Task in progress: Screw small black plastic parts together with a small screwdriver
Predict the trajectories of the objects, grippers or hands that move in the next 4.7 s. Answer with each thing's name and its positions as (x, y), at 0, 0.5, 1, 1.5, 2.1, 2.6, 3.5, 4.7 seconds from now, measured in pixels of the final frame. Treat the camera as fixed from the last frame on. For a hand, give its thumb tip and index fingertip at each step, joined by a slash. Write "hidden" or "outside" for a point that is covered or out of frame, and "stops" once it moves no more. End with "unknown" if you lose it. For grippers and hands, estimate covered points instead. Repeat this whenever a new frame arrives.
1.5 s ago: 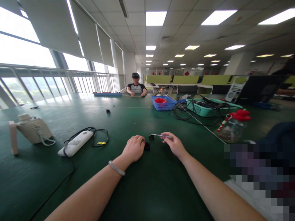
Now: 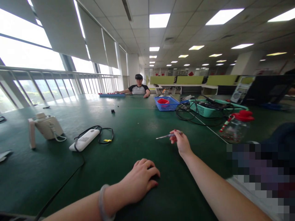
black plastic housing block: (120, 162) (99, 173) (94, 174) (94, 174) (94, 174) (93, 175) (93, 176) (95, 174)
small black plastic insert: hidden hidden (85, 163) (91, 165) (97, 163) (97, 163) (97, 164) hidden
left hand: (159, 184)/(162, 178) (106, 173)/(110, 171) (88, 160)/(88, 154) (87, 169)/(91, 160) (91, 173)/(97, 164) (87, 174)/(96, 165) (90, 174)/(97, 166) (95, 163)/(96, 153)

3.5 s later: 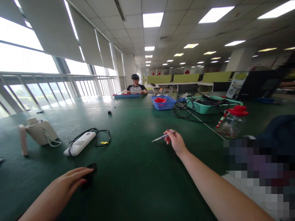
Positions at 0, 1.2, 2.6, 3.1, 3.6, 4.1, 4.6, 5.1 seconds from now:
small silver screwdriver: (164, 136) (163, 136) (163, 137) (163, 135) (162, 132) (159, 140) (156, 146) (154, 153)
black plastic housing block: (88, 180) (91, 178) (93, 179) (125, 159) (148, 142) stops
left hand: (85, 178)/(92, 170) (90, 167)/(92, 156) (91, 182)/(101, 167) (124, 162)/(129, 154) (149, 144)/(151, 139) stops
right hand: (166, 129)/(164, 134) (166, 130)/(163, 135) (166, 130)/(163, 134) (166, 129)/(163, 133) (163, 130)/(162, 132) (159, 136)/(158, 141) (154, 146)/(152, 147) (151, 151)/(149, 153)

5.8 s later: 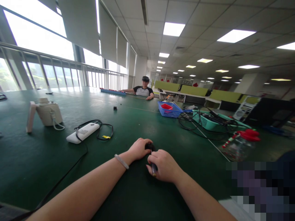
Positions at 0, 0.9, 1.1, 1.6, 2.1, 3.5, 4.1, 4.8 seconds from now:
small silver screwdriver: (153, 166) (159, 159) (157, 163) (155, 166) (156, 164) (159, 162) (159, 162) (157, 164)
right hand: (149, 166)/(151, 166) (153, 156)/(155, 158) (151, 159)/(153, 162) (149, 166)/(152, 165) (150, 163)/(153, 164) (152, 157)/(155, 162) (152, 157)/(155, 161) (150, 160)/(153, 163)

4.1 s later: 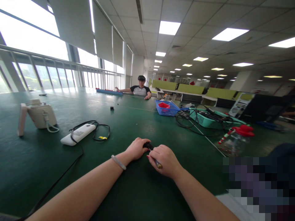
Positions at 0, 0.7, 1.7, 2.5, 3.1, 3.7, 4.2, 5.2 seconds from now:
small silver screwdriver: (156, 161) (154, 163) (159, 159) (156, 165) (156, 163) (157, 161) (158, 155) (163, 147)
right hand: (149, 156)/(152, 160) (148, 159)/(151, 161) (151, 160)/(156, 161) (147, 164)/(154, 165) (148, 161)/(153, 163) (148, 159)/(153, 161) (151, 153)/(154, 155) (159, 141)/(159, 148)

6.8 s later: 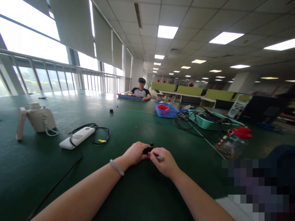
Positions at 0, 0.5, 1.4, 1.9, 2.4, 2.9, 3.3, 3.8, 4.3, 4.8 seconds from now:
small silver screwdriver: (157, 157) (163, 152) (164, 145) (162, 149) (166, 147) (164, 149) stops
black plastic housing block: (147, 151) (147, 152) (148, 152) (147, 152) (151, 161) (124, 176) (90, 195) (84, 189) stops
small black plastic insert: (152, 145) (152, 145) (152, 145) hidden hidden hidden hidden (74, 181) (75, 180) hidden
left hand: (149, 156)/(151, 147) (149, 157)/(151, 148) (139, 147)/(143, 145) (154, 155)/(151, 144) (156, 165)/(156, 160) (123, 195)/(132, 188) (94, 195)/(105, 190) (78, 184)/(79, 173) (77, 181)/(83, 171) (79, 189)/(90, 179)
right hand: (149, 153)/(151, 160) (156, 147)/(158, 155) (163, 141)/(161, 145) (163, 141)/(160, 148) (171, 139)/(166, 146) (165, 142)/(162, 150) (162, 144)/(159, 152) stops

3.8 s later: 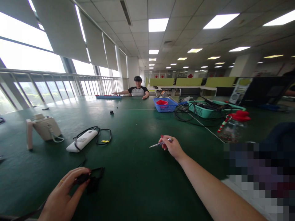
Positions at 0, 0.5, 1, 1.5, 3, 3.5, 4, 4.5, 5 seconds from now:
black plastic rectangular frame: (97, 173) (97, 173) (97, 173) (97, 173) (99, 172) (99, 173) (90, 173) (99, 179) (97, 175)
left hand: (87, 181)/(87, 171) (86, 178)/(90, 170) (88, 185)/(97, 176) (89, 194)/(95, 180) (87, 185)/(95, 173) (93, 177)/(102, 167) (84, 179)/(95, 164) (95, 191)/(103, 176) (92, 188)/(98, 168)

